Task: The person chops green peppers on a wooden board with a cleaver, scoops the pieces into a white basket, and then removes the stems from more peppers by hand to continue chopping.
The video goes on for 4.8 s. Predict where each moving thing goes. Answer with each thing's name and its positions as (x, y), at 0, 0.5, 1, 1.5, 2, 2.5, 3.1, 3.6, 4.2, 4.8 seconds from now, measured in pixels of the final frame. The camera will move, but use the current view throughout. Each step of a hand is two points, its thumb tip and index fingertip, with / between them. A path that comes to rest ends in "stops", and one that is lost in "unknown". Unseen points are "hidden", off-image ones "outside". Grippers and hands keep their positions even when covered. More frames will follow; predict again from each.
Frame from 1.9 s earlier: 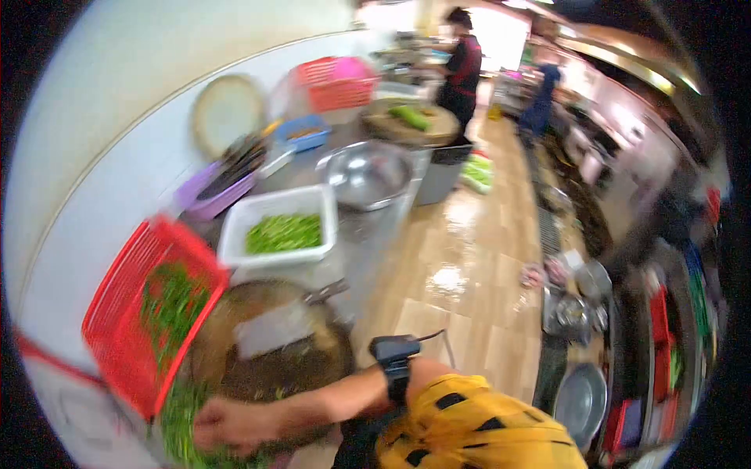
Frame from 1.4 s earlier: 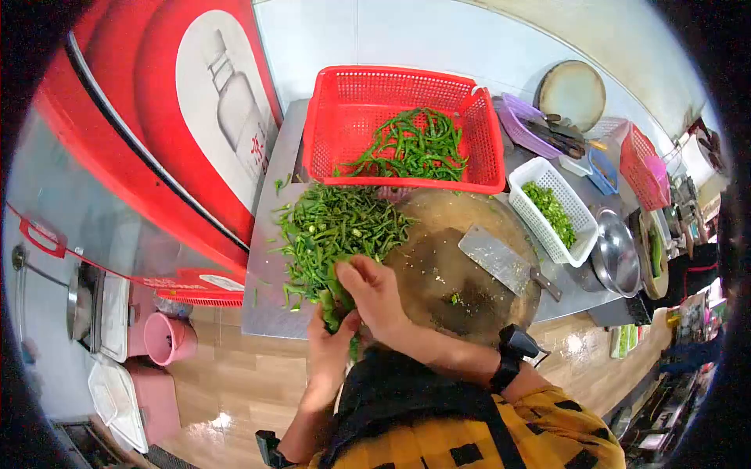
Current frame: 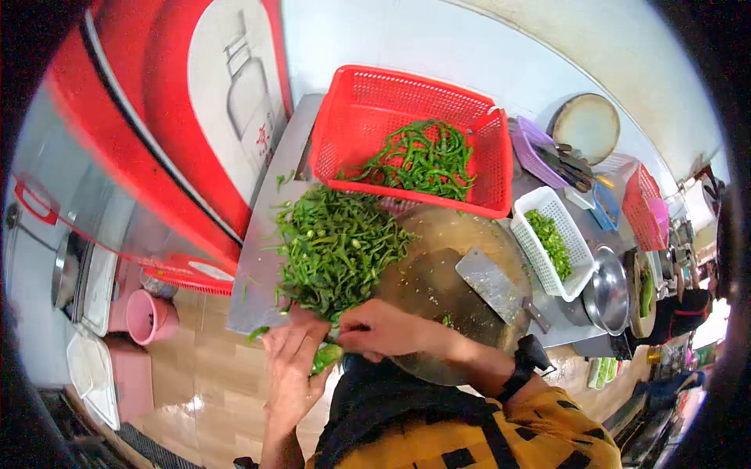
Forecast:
bunch of green peppers: (325, 356) (303, 323) (309, 325) (300, 330) (320, 298) (318, 338) (285, 313) (305, 287) (305, 322) (274, 345)
curved green pepper: hidden hidden hidden hidden hidden hidden hidden (376, 160) (341, 330) (299, 351)
left hand: (328, 347)/(324, 332) (322, 323)/(321, 320) (320, 318)/(323, 324) (310, 323)/(314, 327) (350, 298)/(331, 283) (339, 348)/(334, 333) (305, 317)/(298, 303) (324, 293)/(318, 279) (333, 326)/(316, 309) (290, 343)/(275, 332)
right hand: (339, 342)/(347, 344) (313, 282)/(325, 289) (389, 157)/(391, 160) (399, 166)/(396, 162) (363, 248)/(355, 238) (332, 319)/(348, 319) (383, 166)/(379, 163) (393, 180)/(386, 165) (327, 310)/(324, 293) (298, 311)/(298, 306)

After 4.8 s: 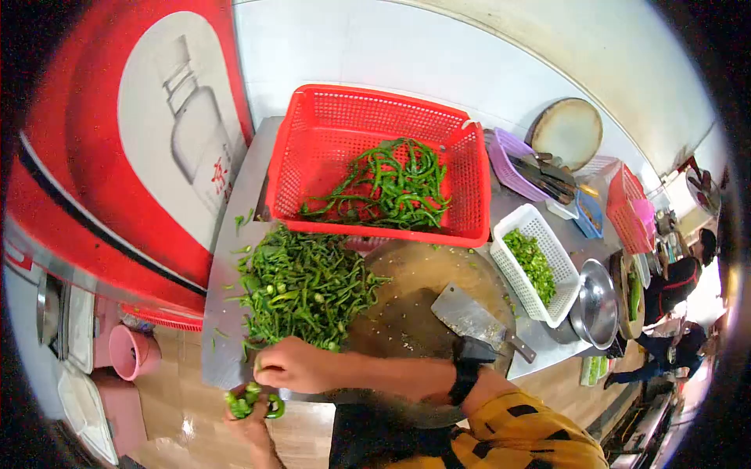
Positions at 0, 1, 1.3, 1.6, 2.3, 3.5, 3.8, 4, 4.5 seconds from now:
bunch of green peppers: (248, 402) (241, 384) (288, 385) (342, 392) (298, 397) (267, 412) (271, 410) (270, 389) (303, 362)
slender green pepper: hidden (399, 180) (378, 254) (350, 349) hidden hidden hidden hidden hidden
left hand: (263, 399)/(248, 388) (256, 380)/(238, 368) (317, 388)/(297, 372) (358, 395)/(348, 375) (321, 406)/(310, 386) (274, 409)/(267, 399) (273, 406)/(262, 392) (274, 392)/(264, 364) (311, 371)/(302, 345)
right hand: (263, 380)/(264, 371) (400, 189)/(402, 181) (390, 246)/(393, 236) (350, 362)/(354, 355) (307, 356)/(297, 344) (340, 201)/(341, 196) (336, 186)/(334, 189) (295, 312)/(295, 313) (321, 370)/(309, 358)

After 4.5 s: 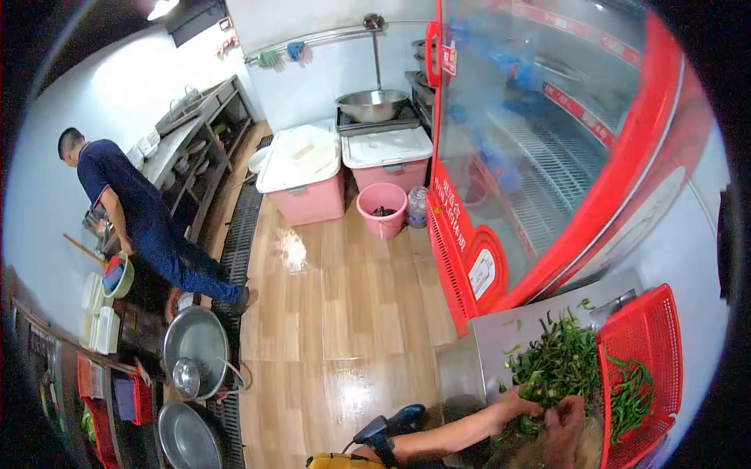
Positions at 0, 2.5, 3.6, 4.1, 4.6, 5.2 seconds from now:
bunch of green peppers: (534, 400) hidden (571, 432) (556, 445) (561, 445) (568, 445)
long green pepper: hidden hidden (578, 455) hidden hidden outside
left hand: (535, 409)/(543, 394) (531, 391)/(530, 392) (575, 425)/(580, 424) (570, 442)/(583, 420) unknown
right hand: (550, 416)/(560, 405) (606, 380)/(608, 379) (578, 457)/(594, 449) outside outside (586, 452)/(586, 451)

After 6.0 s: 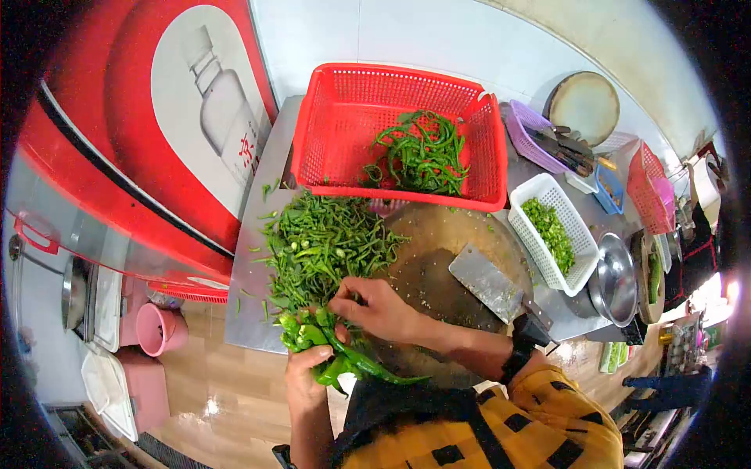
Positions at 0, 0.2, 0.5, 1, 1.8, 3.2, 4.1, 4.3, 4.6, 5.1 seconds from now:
bunch of green peppers: (315, 342) (317, 352) (314, 357) (336, 359) (325, 348) (335, 341) (428, 282) (429, 287) (430, 298) (403, 329)
long green pepper: (373, 367) (365, 380) (357, 387) hidden hidden hidden hidden hidden hidden hidden
left hand: (327, 352)/(318, 313) (332, 368)/(329, 324) (327, 375)/(332, 336) (342, 373)/(356, 340) (339, 351)/(352, 340) (329, 337)/(332, 314) (437, 282)/(439, 262) (438, 294)/(433, 267) (427, 315)/(435, 289) (407, 331)/(408, 300)
right hand: (336, 305)/(337, 305) (340, 325)/(352, 320) (321, 308)/(337, 317) (378, 166)/(383, 165) (389, 184)/(391, 183) (379, 184)/(382, 179) (468, 281)/(461, 265) (466, 305)/(459, 292) (467, 363)/(444, 345) (442, 345)/(433, 336)

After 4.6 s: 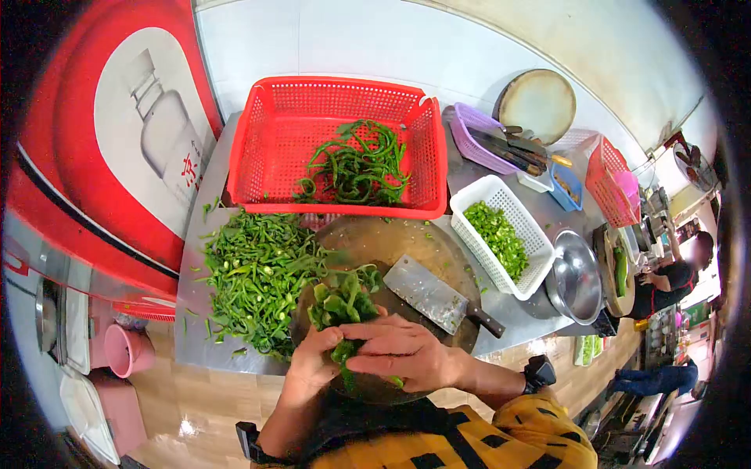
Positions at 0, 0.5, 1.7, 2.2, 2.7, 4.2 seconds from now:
bunch of green peppers: (343, 314) (320, 345) (307, 347) (292, 349) (282, 353) hidden
left hand: (335, 332)/(352, 304) (322, 347)/(326, 315) (304, 357)/(312, 325) (304, 356)/(291, 322) (291, 364)/(288, 336) (226, 370)/(226, 351)
right hand: (391, 380)/(352, 363) (355, 363)/(338, 354) (347, 379)/(307, 375) (301, 353)/(296, 334) (279, 329)/(271, 322) (339, 179)/(344, 178)

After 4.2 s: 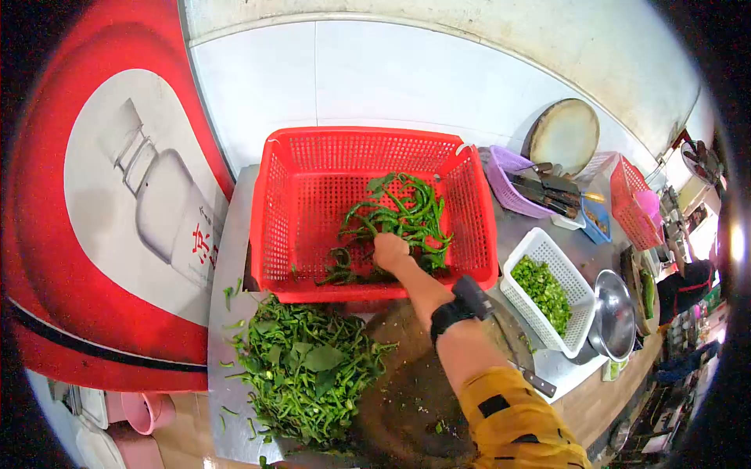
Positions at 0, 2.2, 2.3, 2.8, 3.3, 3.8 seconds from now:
bunch of green peppers: hidden hidden hidden outside outside (314, 448)

